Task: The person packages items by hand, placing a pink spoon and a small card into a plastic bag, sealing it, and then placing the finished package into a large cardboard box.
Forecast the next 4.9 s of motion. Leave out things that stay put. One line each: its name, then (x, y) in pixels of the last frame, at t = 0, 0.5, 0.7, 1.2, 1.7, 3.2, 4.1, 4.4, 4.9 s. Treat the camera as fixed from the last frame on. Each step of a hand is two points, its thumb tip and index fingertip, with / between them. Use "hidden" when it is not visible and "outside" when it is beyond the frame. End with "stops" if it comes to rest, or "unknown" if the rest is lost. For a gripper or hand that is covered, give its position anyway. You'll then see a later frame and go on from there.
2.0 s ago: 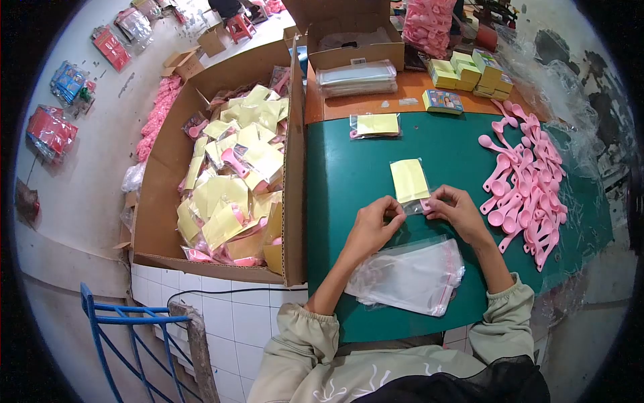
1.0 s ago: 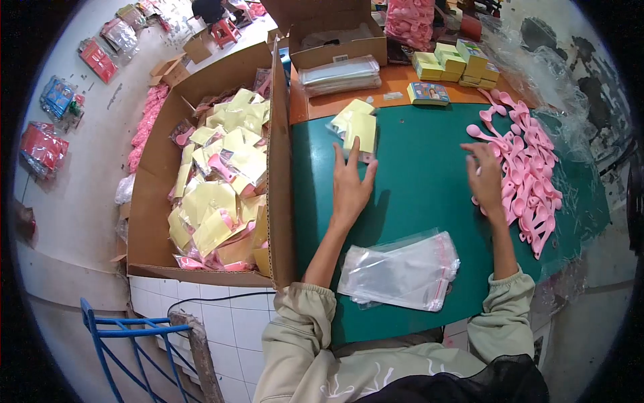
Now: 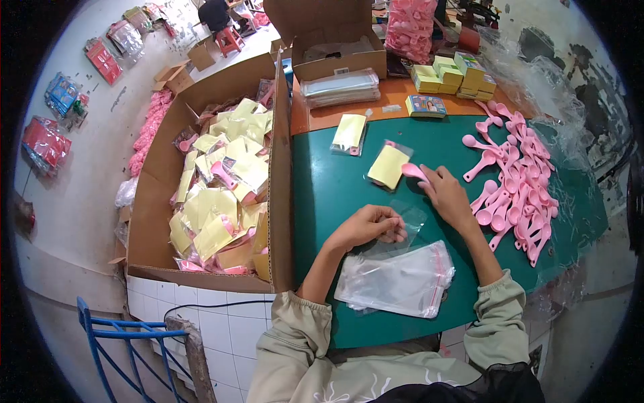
clear plastic bag: (399, 232) (385, 232) (387, 230) (395, 225) (411, 225) (376, 202) (409, 211) (409, 215) (414, 200)
pink plastic spoon: (420, 175) (412, 209) (412, 202) (418, 206) (417, 215) (370, 213) (398, 221) (401, 224) (410, 208)
picture card with yellow back: hidden hidden hidden hidden hidden (406, 122) (420, 197) (416, 215) (412, 196)
left hand: (401, 220)/(401, 228) (395, 211)/(396, 215) (395, 209)/(396, 212) (397, 213)/(399, 210) (404, 216)/(411, 222) (360, 173)/(379, 170) (406, 202)/(390, 149) (384, 217)/(367, 176) (382, 211)/(363, 180)
right hand: (423, 183)/(425, 172) (429, 214)/(423, 202) (430, 213)/(425, 201) (440, 194)/(438, 192) (432, 197)/(442, 185) (426, 116)/(427, 106) (431, 201)/(438, 193) (431, 215)/(435, 213) (434, 197)/(434, 196)

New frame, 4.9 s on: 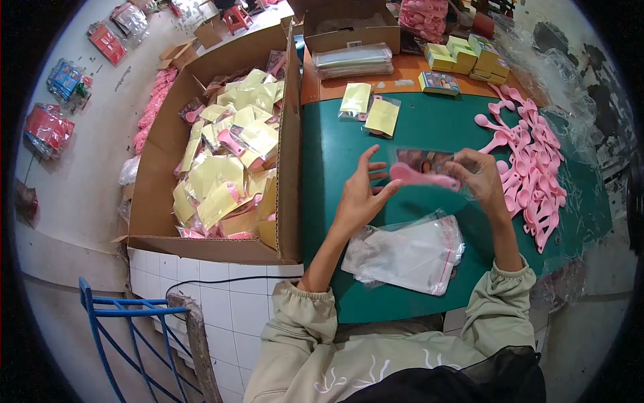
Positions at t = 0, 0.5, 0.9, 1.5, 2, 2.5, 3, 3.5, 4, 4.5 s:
clear plastic bag: (428, 170) (415, 169) (415, 167) (415, 165) (407, 169) (409, 169) (410, 170) (407, 176) (405, 169) (411, 166)
pink plastic spoon: (423, 178) hidden hidden hidden hidden hidden hidden (415, 190) (419, 186) (423, 181)
picture card with yellow back: (426, 166) (414, 159) (416, 159) (414, 158) (407, 162) (409, 163) (410, 164) (407, 167) (405, 160) (410, 161)
left hand: (395, 179)/(376, 148) (395, 198)/(395, 178) (391, 194)/(391, 175) (396, 191)/(394, 173) (398, 187)/(389, 163) (402, 195)/(398, 173) (400, 199)/(398, 173) (397, 192)/(408, 192) (390, 179)/(402, 180) (406, 196)/(405, 191)
right hand: (448, 168)/(448, 167) (423, 217)/(420, 204) (416, 220)/(416, 213) (425, 207)/(427, 196) (422, 216)/(424, 206) (407, 224)/(408, 209) (409, 217)/(410, 211) (556, 143)/(554, 145) (421, 199)/(423, 166) (433, 187)/(436, 183)

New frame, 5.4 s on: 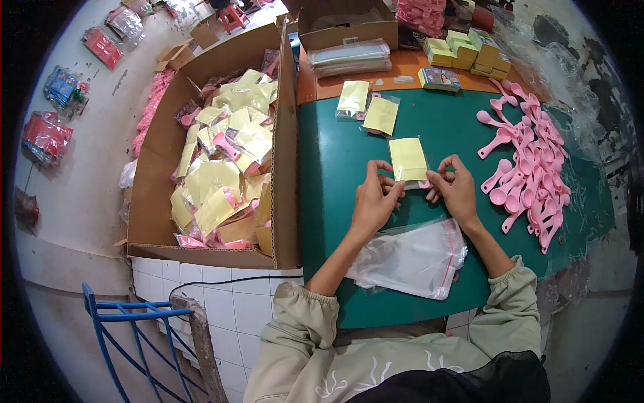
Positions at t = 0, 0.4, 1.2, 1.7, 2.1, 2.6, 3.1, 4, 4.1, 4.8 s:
clear plastic bag: (409, 163) (408, 165) (381, 126) stops
picture card with yellow back: (408, 159) (407, 161) (379, 122) stops
clear plastic bag: hidden hidden (418, 217) (406, 202) (412, 207) (418, 198) (405, 183) (416, 197) (417, 195) (421, 209)
pink plastic spoon: (493, 144) (493, 144) (471, 160) (452, 167) (442, 183) (417, 207) (396, 204) (407, 210) (404, 209) (419, 217)
picture card with yellow back: hidden hidden hidden hidden hidden hidden (440, 78) (462, 167) (488, 134) (437, 198)
left hand: (403, 180)/(393, 175) (403, 185)/(398, 169) (420, 216)/(416, 208) (414, 194)/(407, 184) (420, 196)/(416, 183) (418, 181)/(427, 195) (398, 156)/(413, 166) (423, 169)/(434, 177) (423, 169)/(438, 176) (442, 193)/(438, 155)
right hand: (430, 171)/(436, 171) (430, 174)/(426, 165) (482, 152)/(482, 139) (482, 155)/(487, 148) (466, 162)/(472, 152) (454, 187)/(443, 179) (452, 75)/(460, 78) (487, 148)/(485, 135) (510, 126)/(511, 118) (450, 203)/(453, 189)

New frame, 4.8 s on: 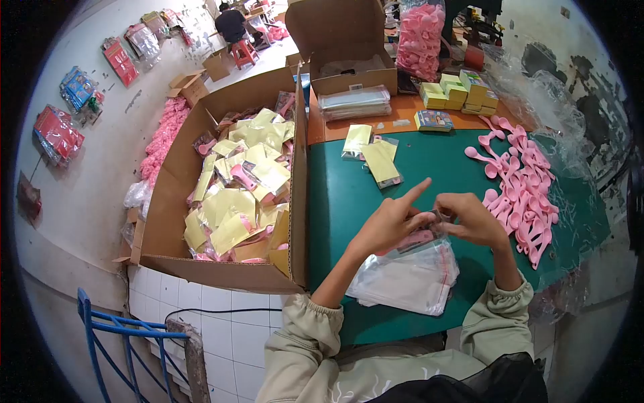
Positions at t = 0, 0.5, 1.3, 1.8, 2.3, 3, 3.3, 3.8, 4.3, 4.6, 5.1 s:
clear plastic bag: (415, 232) (423, 212) (410, 201) (412, 197) (412, 197) (410, 201) (411, 207) (413, 204) (412, 196) stops
pink plastic spoon: (414, 239) (412, 219) hidden hidden hidden hidden (414, 223) (420, 216) stops
picture card with yellow back: (428, 222) (420, 207) (408, 187) (410, 187) (410, 186) (410, 195) (412, 199) (413, 193) stops
left hand: (432, 217)/(428, 186) (393, 209)/(386, 182) (397, 214)/(389, 202) (401, 227)/(398, 208) (400, 225)/(399, 205) (401, 222)/(400, 196) (398, 224)/(404, 211) (398, 226)/(411, 219) (407, 220)/(406, 217) (406, 217)/(402, 216) (402, 218)/(396, 216)
right hand: (439, 225)/(441, 214) (437, 209)/(450, 210) (421, 233)/(413, 212) (414, 243)/(413, 232) (413, 241)/(414, 230) (409, 251)/(412, 243) (504, 214)/(508, 207) (486, 209)/(481, 185) (429, 219)/(431, 211) (428, 216)/(431, 211) (427, 210)/(426, 213)

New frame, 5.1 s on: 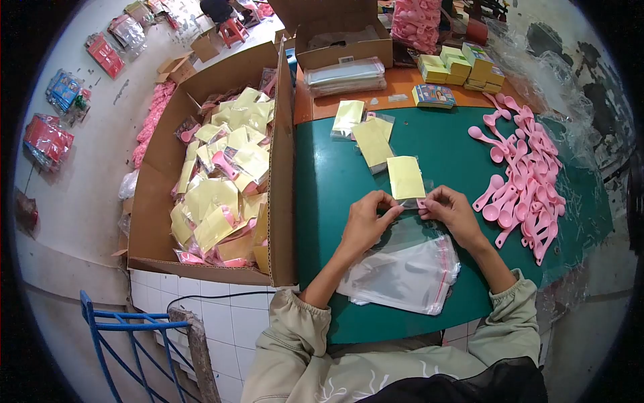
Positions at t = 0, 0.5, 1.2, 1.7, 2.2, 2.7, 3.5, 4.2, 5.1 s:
clear plastic bag: (406, 182) (406, 183) (404, 167) (394, 135) stops
pink plastic spoon: (420, 201) (417, 203) (416, 192) (407, 152) (407, 152) (407, 152) hidden hidden hidden
picture card with yellow back: (406, 177) (406, 178) (403, 162) (393, 130) stops
clear plastic bag: (402, 237) (402, 237) (402, 237) (405, 229) (415, 211) (414, 217) (407, 206) (403, 201) (400, 218)
pink plastic spoon: (488, 192) (488, 192) (488, 192) (479, 193) (460, 180) (445, 201) (393, 224) (391, 218) (387, 223)
picture card with yellow back: hidden hidden hidden hidden hidden hidden hidden (436, 93) (456, 167)
left hand: (398, 208)/(392, 205) (396, 200)/(387, 196) (397, 189)/(392, 164) (412, 224)/(410, 208) (412, 208)/(405, 197) (419, 218)/(415, 204) (400, 181)/(416, 189) (403, 180)/(418, 184) (407, 184)/(418, 187)
right hand: (426, 200)/(426, 203) (421, 201)/(427, 199) (430, 196)/(427, 176) (481, 202)/(475, 191) (481, 179)/(476, 168) (474, 178)/(464, 173) (448, 126)/(425, 140) (452, 88)/(457, 89) (480, 161)/(479, 158)

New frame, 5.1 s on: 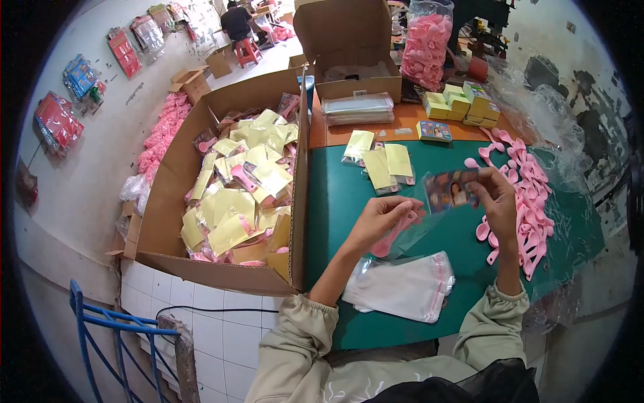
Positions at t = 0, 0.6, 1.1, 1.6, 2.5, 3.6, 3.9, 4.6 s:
clear plastic bag: (404, 230) (412, 249) (420, 233) (415, 210) (417, 205) (412, 216) (411, 217) (414, 222)
pink plastic spoon: (393, 234) (412, 252) (411, 238) (423, 219) hidden hidden hidden (418, 234)
picture card with yellow back: (452, 189) (429, 236) (421, 230) (419, 195) (419, 196) (413, 208) stops
left hand: (411, 203)/(420, 206) (424, 238)/(419, 215) (401, 235)/(400, 206) (402, 226)/(399, 212) (376, 214)/(378, 207) (398, 241)/(402, 224) (399, 242)/(402, 224) (401, 238)/(408, 229)
right hand: (471, 184)/(471, 181) (429, 244)/(438, 236) (436, 228)/(445, 230) (425, 232)/(425, 217) (392, 241)/(397, 236) (408, 258)/(410, 248) (403, 259)/(407, 251) (538, 181)/(537, 183)

